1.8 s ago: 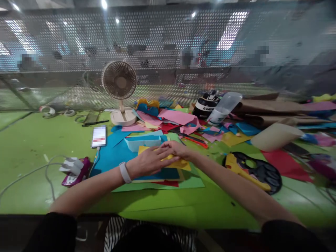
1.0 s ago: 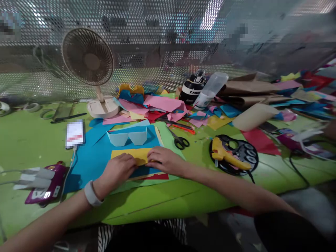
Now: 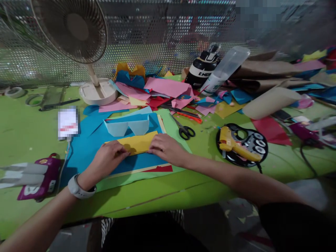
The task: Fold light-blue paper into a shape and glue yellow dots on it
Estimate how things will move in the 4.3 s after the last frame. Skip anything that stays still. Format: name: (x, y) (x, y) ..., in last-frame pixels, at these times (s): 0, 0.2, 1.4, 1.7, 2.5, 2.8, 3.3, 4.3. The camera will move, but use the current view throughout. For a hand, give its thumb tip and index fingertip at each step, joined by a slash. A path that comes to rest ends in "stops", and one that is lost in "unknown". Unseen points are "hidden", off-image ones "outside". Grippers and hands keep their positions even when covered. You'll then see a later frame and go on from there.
left hand: (129, 152)/(125, 156) (128, 152)/(125, 156) (147, 179)/(141, 145) (148, 179)/(143, 146) (147, 178)/(142, 147) (147, 178)/(143, 146) (147, 179)/(143, 146) (147, 185)/(140, 148)
right hand: (145, 151)/(149, 152) (143, 151)/(148, 152) (145, 149)/(148, 151) (145, 149)/(149, 151) (147, 148)/(152, 150) (147, 148)/(152, 150) (157, 146)/(162, 148) (146, 181)/(143, 147)

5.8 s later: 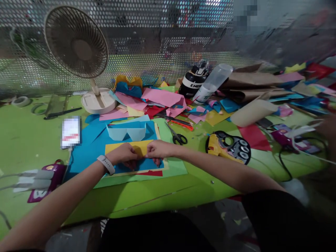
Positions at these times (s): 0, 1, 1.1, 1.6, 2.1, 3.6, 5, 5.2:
folded yellow paper sheet: (133, 147) (129, 151) (129, 151) (130, 148) (130, 149) (123, 144) hidden (124, 142)
orange and black utility knife: (181, 124) (181, 124) (181, 124) (181, 124) (181, 124) (164, 143) stops
left hand: (145, 159)/(136, 164) (104, 157)/(92, 170) (111, 151)/(106, 157) (136, 170)/(136, 148) stops
right hand: (144, 158)/(150, 158) (143, 161)/(151, 158) (142, 161)/(150, 158) (139, 160)/(150, 162) (159, 148)/(170, 151) (162, 144)/(167, 142) (164, 148)/(162, 139) (166, 149)/(167, 142)

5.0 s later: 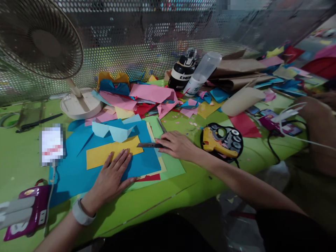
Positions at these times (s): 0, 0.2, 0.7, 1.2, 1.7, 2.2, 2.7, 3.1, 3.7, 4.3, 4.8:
orange and black utility knife: (156, 145) (158, 145) (160, 145) (159, 148) (162, 149) (159, 148) (154, 150) (151, 150) (150, 152) (148, 154) (144, 153)
right hand: (160, 150)/(156, 140) (162, 151)/(162, 142) (166, 149)/(166, 143) (166, 149)/(159, 146) (171, 148)/(160, 147) (168, 148)/(159, 145) (163, 151)/(154, 148) (160, 151)/(152, 148) (161, 152)/(151, 149) (159, 153)/(149, 151) (155, 153)/(145, 150)

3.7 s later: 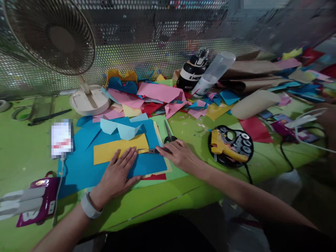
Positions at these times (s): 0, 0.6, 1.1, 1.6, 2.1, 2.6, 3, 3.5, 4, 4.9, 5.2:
orange and black utility knife: (156, 150) (155, 152) (151, 151) (151, 154) (149, 157) (166, 140) (160, 151) (148, 154) (148, 156) (150, 152) (149, 152)
left hand: (141, 178)/(140, 152) (141, 179)/(140, 152) (136, 181)/(133, 153) (136, 181)/(132, 153) (137, 180)/(131, 152) (134, 177)/(126, 151) (133, 179)/(126, 152) (134, 178)/(126, 152) (135, 179)/(126, 151) (133, 182)/(124, 154) (135, 184)/(125, 154)
right hand: (167, 151)/(157, 148) (166, 152)/(156, 149) (161, 152)/(152, 148) (161, 154)/(151, 151) (161, 157)/(151, 154) (174, 142)/(165, 137) (167, 152)/(159, 148) (155, 155)/(147, 150) (157, 156)/(147, 152) (157, 153)/(150, 149) (151, 154)/(147, 152)

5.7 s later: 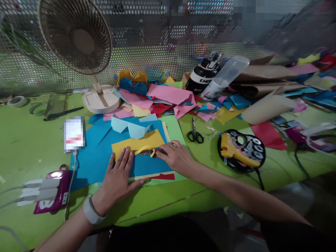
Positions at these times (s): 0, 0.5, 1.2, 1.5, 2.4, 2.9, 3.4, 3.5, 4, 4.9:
orange and black utility knife: (158, 152) (155, 154) (152, 154) (150, 156) (146, 158) (145, 161) (144, 161) (144, 161) (142, 161) (155, 162)
left hand: (144, 182)/(135, 151) (142, 180)/(134, 151) (135, 184)/(125, 154) (136, 185)/(126, 154) (129, 185)/(120, 156) (130, 187)/(120, 156) (115, 162)/(119, 151) (115, 162)/(120, 152) (114, 162)/(120, 151) (107, 164)/(116, 153)
right hand: (161, 154)/(155, 152) (159, 156)/(154, 155) (156, 158)/(150, 156) (154, 159)/(148, 157) (149, 161)/(142, 158) (146, 163)/(140, 159) (147, 164)/(139, 158) (147, 164)/(139, 158) (145, 164)/(137, 159) (162, 164)/(152, 158)

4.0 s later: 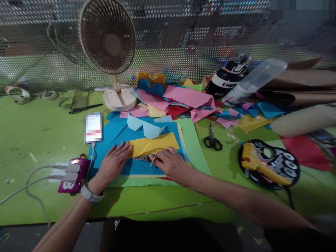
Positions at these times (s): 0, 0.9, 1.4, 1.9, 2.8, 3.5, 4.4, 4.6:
narrow yellow paper strip: (148, 153) (148, 153) (150, 153) (152, 153) (150, 164) (142, 170) (145, 171) (145, 172)
orange and black utility knife: (154, 159) (167, 161) (194, 125) (189, 131) stops
black-handled scissors: (212, 139) (212, 139) (213, 137) (213, 135) (215, 134) (164, 152) (165, 160) (165, 159)
left hand: (128, 156)/(133, 147) (121, 157)/(130, 148) (161, 147)/(163, 139) (169, 137)/(166, 139) (169, 145)/(163, 145) (147, 145)/(146, 145) (148, 148)/(147, 150) (148, 148)/(148, 150)
right hand: (157, 162)/(150, 156) (175, 164)/(166, 157) (196, 127)/(194, 121) (209, 134)/(213, 132) (216, 139)/(218, 142) (163, 159)/(169, 157) (164, 170)/(170, 165) (164, 169)/(170, 165)

